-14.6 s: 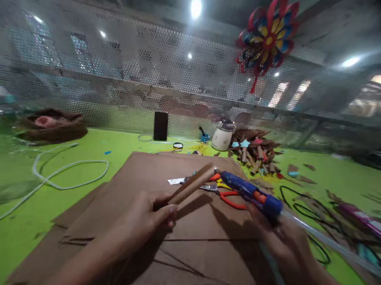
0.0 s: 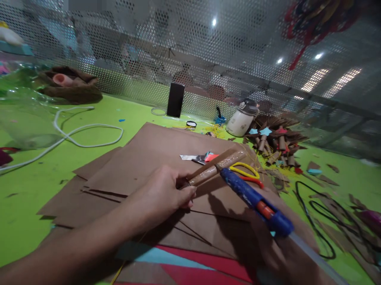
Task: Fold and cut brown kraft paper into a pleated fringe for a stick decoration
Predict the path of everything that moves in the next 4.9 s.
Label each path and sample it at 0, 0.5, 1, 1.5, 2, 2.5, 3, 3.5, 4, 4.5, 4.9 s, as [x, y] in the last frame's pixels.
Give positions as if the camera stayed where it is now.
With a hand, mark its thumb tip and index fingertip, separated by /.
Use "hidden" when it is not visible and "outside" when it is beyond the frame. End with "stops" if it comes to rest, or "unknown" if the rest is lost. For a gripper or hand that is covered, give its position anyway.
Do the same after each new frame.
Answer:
folded brown kraft paper strip: [213, 169] [210, 168] [210, 166] [209, 162] [202, 138] [210, 145] [220, 180] [218, 187] [222, 184] [228, 184] [230, 188]
blue hot glue gun: [255, 199] [258, 192] [261, 186] [276, 163] [226, 165] [235, 164] stops
yellow string: [121, 268] hidden hidden hidden [115, 251] [114, 236] [104, 266] [107, 265] [112, 266] [106, 270] [116, 269]
left hand: [199, 191]/[200, 190] [196, 189]/[199, 186] [195, 186]/[195, 189] [195, 181]/[193, 186] [193, 166]/[190, 165] [190, 173]/[191, 177] [202, 200]/[206, 191] [205, 202]/[204, 197] [204, 198]/[203, 197] [210, 198]/[210, 183] [207, 200]/[212, 185]
right hand: [251, 211]/[247, 188] [254, 205]/[251, 186] [258, 199]/[254, 183] [271, 174]/[266, 170] [230, 176]/[226, 166] [289, 171]/[279, 179] [243, 186]/[238, 169] [240, 191]/[237, 187] [245, 185]/[240, 178] [256, 184]/[251, 180] [255, 191]/[247, 183]

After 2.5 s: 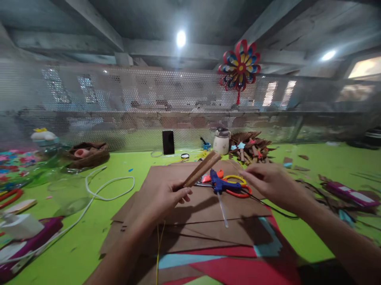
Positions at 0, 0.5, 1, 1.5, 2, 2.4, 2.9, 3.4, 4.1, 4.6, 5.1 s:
folded brown kraft paper strip: [199, 171] [211, 190] [213, 196] [216, 194] [217, 191] [220, 194] [219, 197] [219, 195] [215, 192] [213, 194] [211, 189]
yellow string: [160, 241] [160, 255] [161, 258] [163, 260] [162, 257] [167, 257] [169, 258] [167, 262] [169, 263] [170, 263] [168, 256]
left hand: [193, 191]/[194, 194] [203, 205]/[206, 200] [206, 207]/[207, 206] [206, 205]/[207, 208] [208, 203]/[209, 196] [208, 206]/[210, 197] [208, 209]/[215, 200] [203, 209]/[214, 199] [203, 202]/[210, 194] [203, 200]/[205, 199] [198, 198]/[200, 197]
right hand: [240, 172]/[241, 178] [224, 189]/[219, 180] [225, 193]/[223, 192] [229, 189]/[226, 186] [231, 186]/[230, 185] [232, 190]/[228, 187] [233, 195]/[228, 192] [235, 193]/[228, 185] [231, 191]/[220, 179] [229, 194]/[217, 181] [235, 184]/[225, 168]

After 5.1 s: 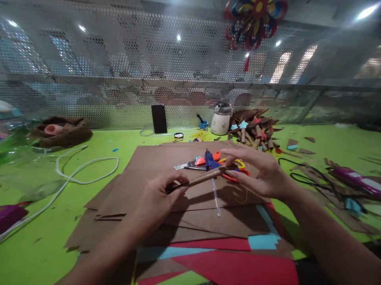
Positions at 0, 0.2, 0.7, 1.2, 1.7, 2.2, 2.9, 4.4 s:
right hand: [232, 173]/[222, 153] [236, 171]/[226, 151] [238, 165]/[231, 144] [238, 167]/[231, 145] [245, 164]/[236, 144] [243, 167]/[230, 150] [244, 168]/[242, 139] [230, 159]/[227, 143]

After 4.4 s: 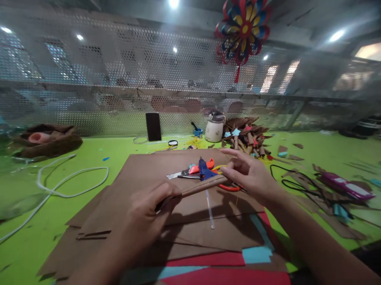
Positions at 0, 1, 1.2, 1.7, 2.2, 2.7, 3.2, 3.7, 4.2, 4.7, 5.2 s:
folded brown kraft paper strip: [199, 187] [199, 181] [198, 182] [198, 183] [200, 182] [194, 182] [186, 181] [182, 176] [188, 183] [180, 183] outside
yellow string: hidden [231, 191] [232, 192] [224, 193] [226, 192] [222, 192] outside [121, 278] [121, 277] outside hidden
left hand: [178, 199]/[182, 201] [176, 202]/[179, 199] [172, 199]/[179, 198] [175, 198]/[180, 197] [177, 199]/[180, 197] [172, 195]/[176, 195] [168, 203]/[172, 187] [168, 198]/[171, 185] [173, 203]/[176, 192] [110, 199]/[130, 184] outside/[108, 205]
right hand: [223, 169]/[220, 153] [226, 163]/[224, 151] [224, 166]/[222, 153] [221, 171]/[219, 156] [223, 170]/[221, 153] [229, 161]/[229, 152] [233, 158]/[235, 160] [232, 159]/[230, 161] [226, 168]/[221, 160] [200, 204]/[211, 213] unknown

